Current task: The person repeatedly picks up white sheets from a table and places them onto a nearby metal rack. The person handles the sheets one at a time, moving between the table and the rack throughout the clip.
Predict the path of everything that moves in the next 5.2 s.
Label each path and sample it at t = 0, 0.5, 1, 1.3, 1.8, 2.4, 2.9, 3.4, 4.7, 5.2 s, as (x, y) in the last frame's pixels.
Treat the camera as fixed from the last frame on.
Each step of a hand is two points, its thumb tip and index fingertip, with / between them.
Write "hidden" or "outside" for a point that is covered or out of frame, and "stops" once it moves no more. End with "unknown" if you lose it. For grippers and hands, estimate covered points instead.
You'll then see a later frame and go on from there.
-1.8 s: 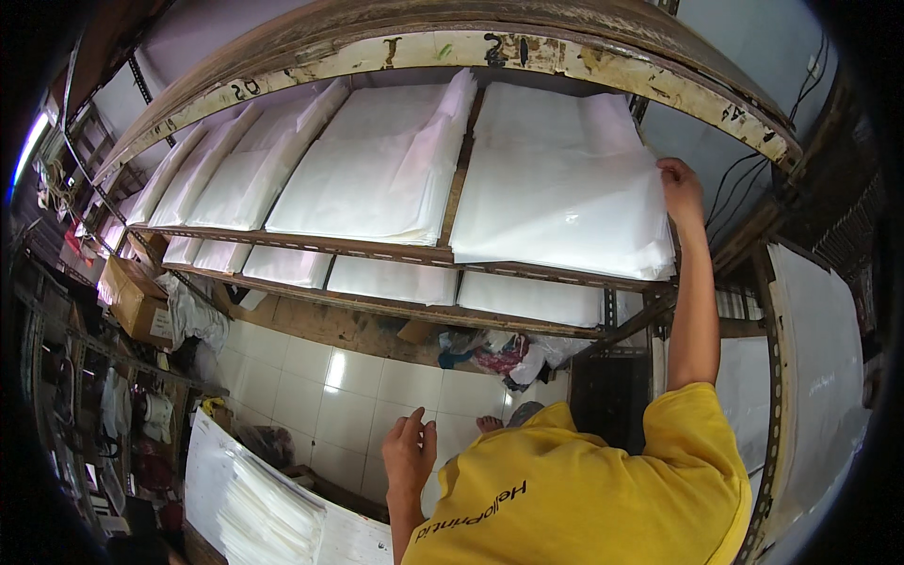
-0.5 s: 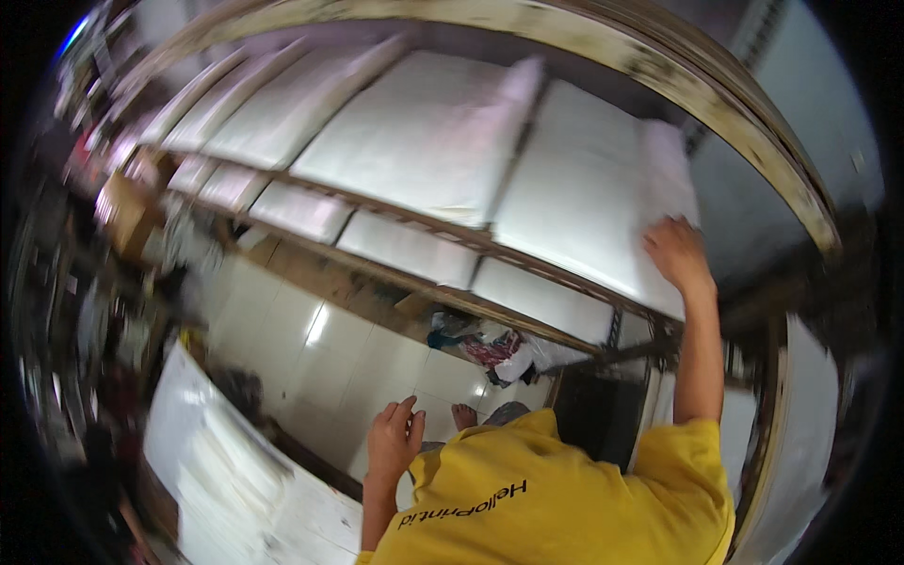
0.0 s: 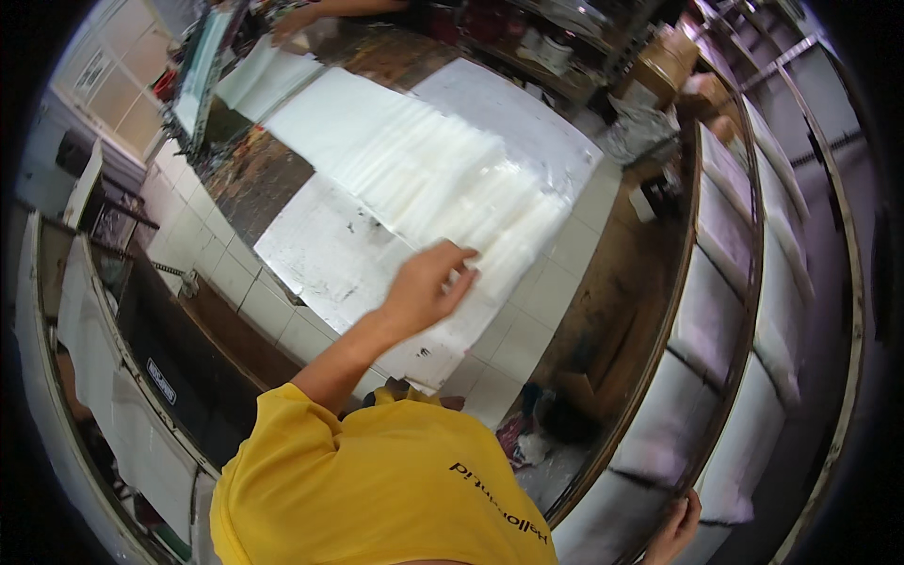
white plastic sheet: (266, 82) (266, 82) (259, 133) (341, 147) (571, 340) (756, 395) (739, 453) (736, 456) hidden (748, 462)
white plastic sheet: hidden hidden hidden hidden hidden hidden hidden hidden (297, 135) (344, 157)
left hand: (469, 276)/(473, 259) (291, 188)/(282, 165) (262, 187)/(263, 186) (336, 192)/(339, 186) (495, 330)/(503, 326) (518, 335)/(517, 331) (574, 344)/(574, 340) (579, 348)/(577, 344) (289, 181)/(281, 174) (388, 186)/(384, 187)
right hand: (687, 504)/(687, 496) (616, 353)/(620, 340) (552, 344)/(558, 328) (435, 296)/(453, 250) (546, 325)/(543, 313) (794, 438)/(794, 435) (748, 511)/(747, 512) (737, 512)/(736, 515) (644, 258)/(638, 245) (523, 256)/(520, 212)

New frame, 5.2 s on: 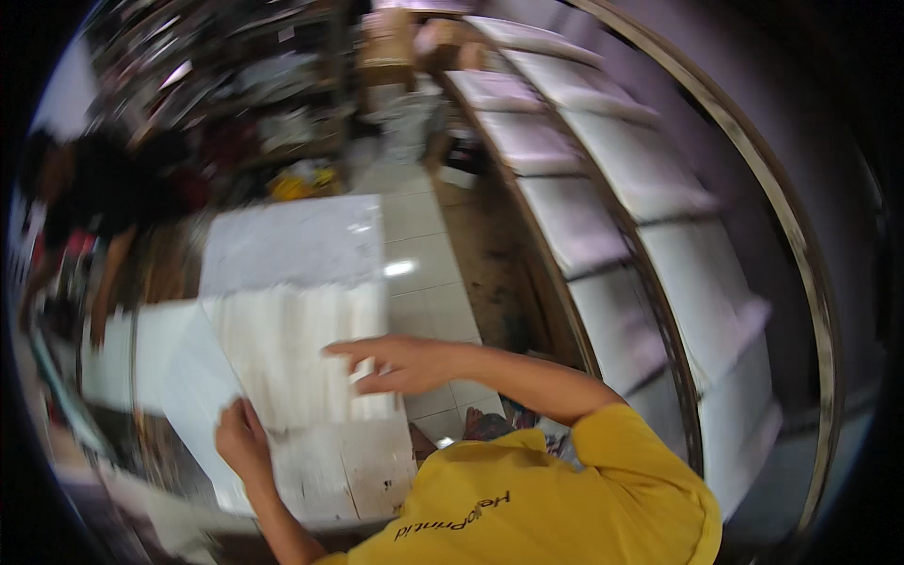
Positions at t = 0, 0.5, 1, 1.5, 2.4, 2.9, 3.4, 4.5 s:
white plastic sheet: (202, 395) (445, 345) (675, 269) (667, 296) (662, 283) stops
white plastic sheet: hidden hidden hidden hidden (99, 378) (99, 378) (99, 378) (219, 415)
left hand: (244, 405)/(242, 407) (463, 400)/(459, 385) (463, 377)/(455, 368) (481, 370)/(476, 360) (309, 413)/(294, 407) (276, 466)/(259, 466) (233, 460)/(216, 464) (261, 407)/(258, 405)
right hand: (366, 388)/(336, 350) (516, 273)/(505, 267) (753, 301)/(753, 299) (737, 341)/(736, 341) (565, 282)/(561, 281) (501, 384)/(504, 381) (485, 330)/(484, 333) (411, 313)/(393, 299)

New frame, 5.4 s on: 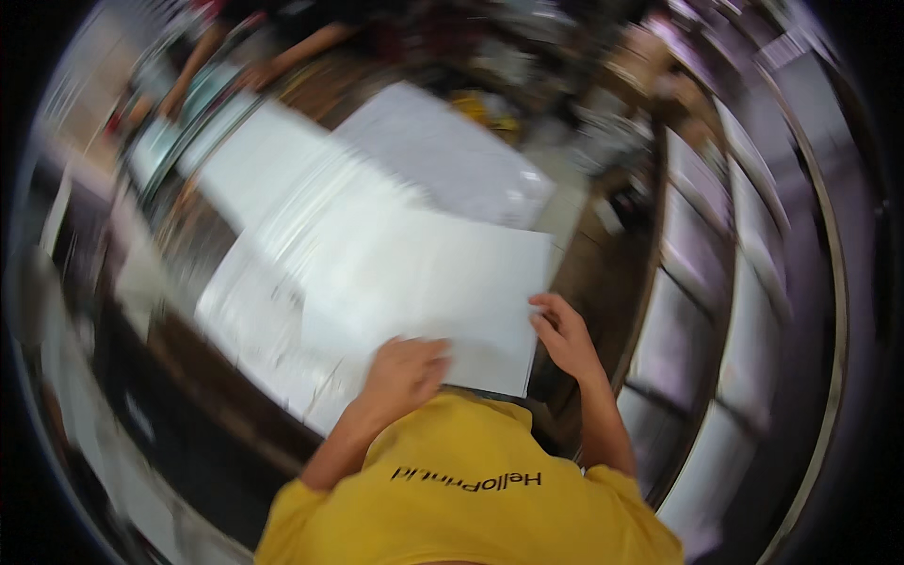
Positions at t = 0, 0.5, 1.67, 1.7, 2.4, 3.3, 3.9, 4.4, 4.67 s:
white plastic sheet: (431, 299) (701, 317) (789, 366) stops
white plastic sheet: hidden hidden hidden hidden (236, 195) (367, 226) (704, 290) (746, 327) (744, 337)
left hand: (439, 361)/(440, 347) (275, 317)/(275, 317) (272, 316)/(266, 312) (269, 319)/(263, 315) (246, 275)/(230, 263) (440, 283)/(440, 276) (530, 325)/(536, 310) stops
right hand: (534, 317)/(529, 300) (749, 281)/(746, 277) (772, 410)/(773, 413) (774, 409)/(775, 411) (780, 311)/(782, 308) (455, 268)/(451, 257) (758, 290)/(756, 282) (765, 392)/(765, 394) (754, 404)/(754, 408)

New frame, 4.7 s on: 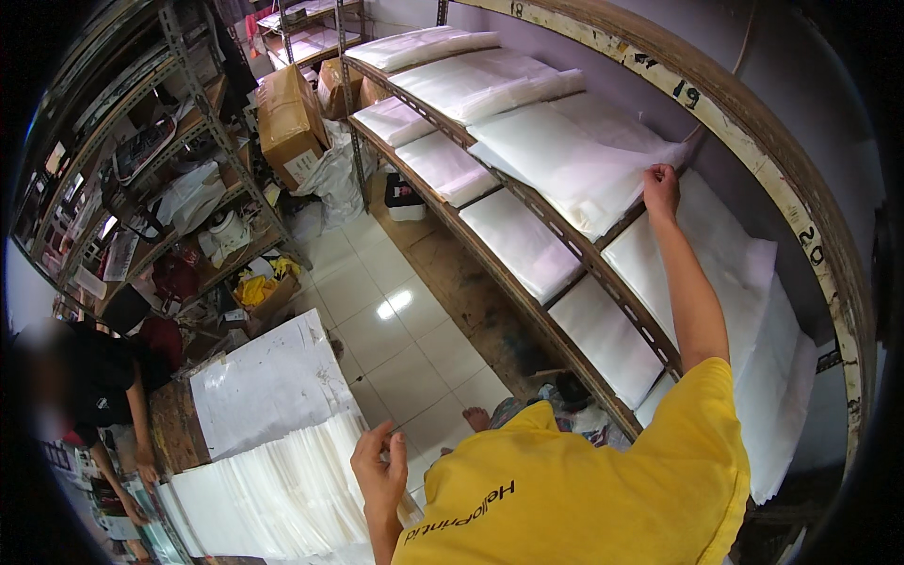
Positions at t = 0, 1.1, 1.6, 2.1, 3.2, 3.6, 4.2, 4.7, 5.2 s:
white plastic sheet: (562, 162) (542, 161) stops
white plastic sheet: hidden (158, 538) (158, 538) (235, 523) (419, 96) (481, 39) (466, 33) (423, 45) (423, 45)
left hand: (398, 436)/(391, 426) (330, 487)/(323, 480) outside (243, 551)/(244, 550) (353, 353)/(342, 348) (354, 321)/(346, 316) (360, 313)/(352, 307) (350, 324)/(343, 320) (259, 438)/(253, 439)
right hand: (647, 170)/(651, 169) (638, 145)/(640, 138) (417, 185)/(415, 184) (329, 388)/(311, 366) (466, 51)/(464, 52) (565, 66)/(567, 68) (572, 83)/(574, 86) (553, 53)/(561, 48) (334, 125)/(331, 126)

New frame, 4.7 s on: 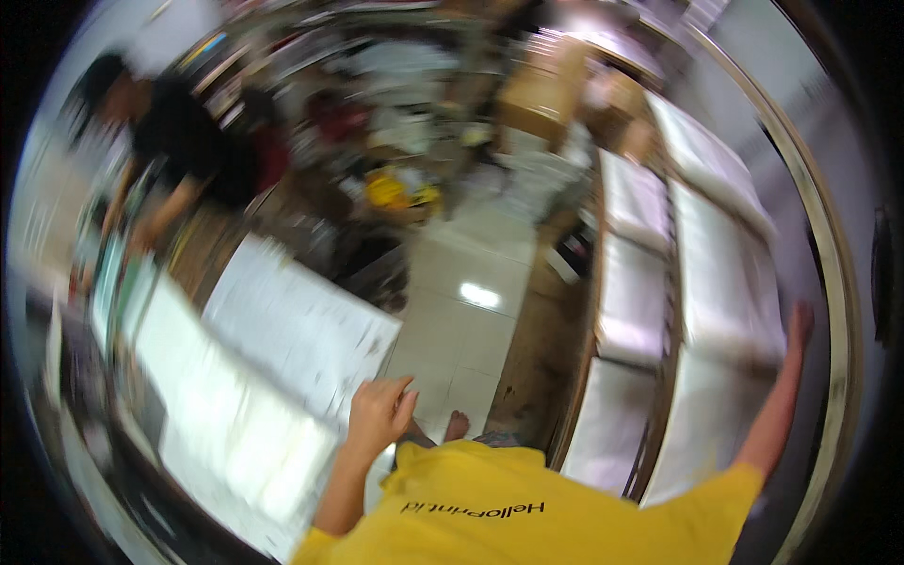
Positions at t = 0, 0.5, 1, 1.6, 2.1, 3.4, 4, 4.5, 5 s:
white plastic sheet: hidden (110, 313) (110, 313) (163, 337) (197, 336) (639, 217) (711, 261) (709, 277) (700, 261)
left hand: (412, 395)/(410, 383) (244, 397)/(239, 391) (176, 433)/(173, 430) (179, 395)/(177, 389) (230, 353)/(227, 354) (385, 372)/(383, 359) (432, 351)/(431, 338) (422, 356)/(421, 343) (397, 366)/(394, 354)
right hand: (794, 302)/(801, 302) (591, 175)/(587, 171) (489, 359)/(488, 365) (487, 376)/(488, 380) (439, 336)/(439, 332) (718, 194)/(715, 187) (761, 325)/(760, 326) (747, 342)/(749, 343) (759, 289)/(756, 286)

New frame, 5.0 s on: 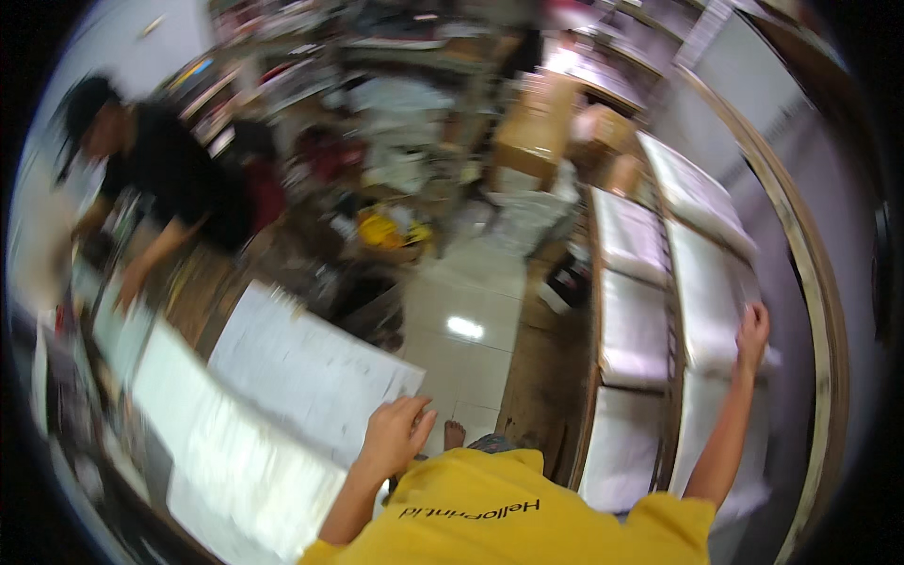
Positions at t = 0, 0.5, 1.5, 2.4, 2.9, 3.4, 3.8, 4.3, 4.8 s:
white plastic sheet: (120, 328) (120, 328) (165, 389) (212, 349) (380, 322) (596, 183) (698, 196) (705, 218) (709, 219)
left hand: (434, 415)/(429, 404) (268, 446)/(265, 442) (176, 437)/(177, 435) (232, 371)/(233, 364) (427, 323)/(426, 310) (730, 200)/(725, 205) (712, 168)/(711, 195) (719, 156)/(714, 167) (705, 158)/(708, 175)
right hand: (748, 310)/(745, 308) (509, 308)/(507, 308) (500, 382)/(501, 381) (377, 371)/(368, 349) (419, 302)/(422, 309) (665, 151)/(659, 146) (748, 205)/(745, 205) (753, 241)/(751, 243) (753, 246)/(753, 248)

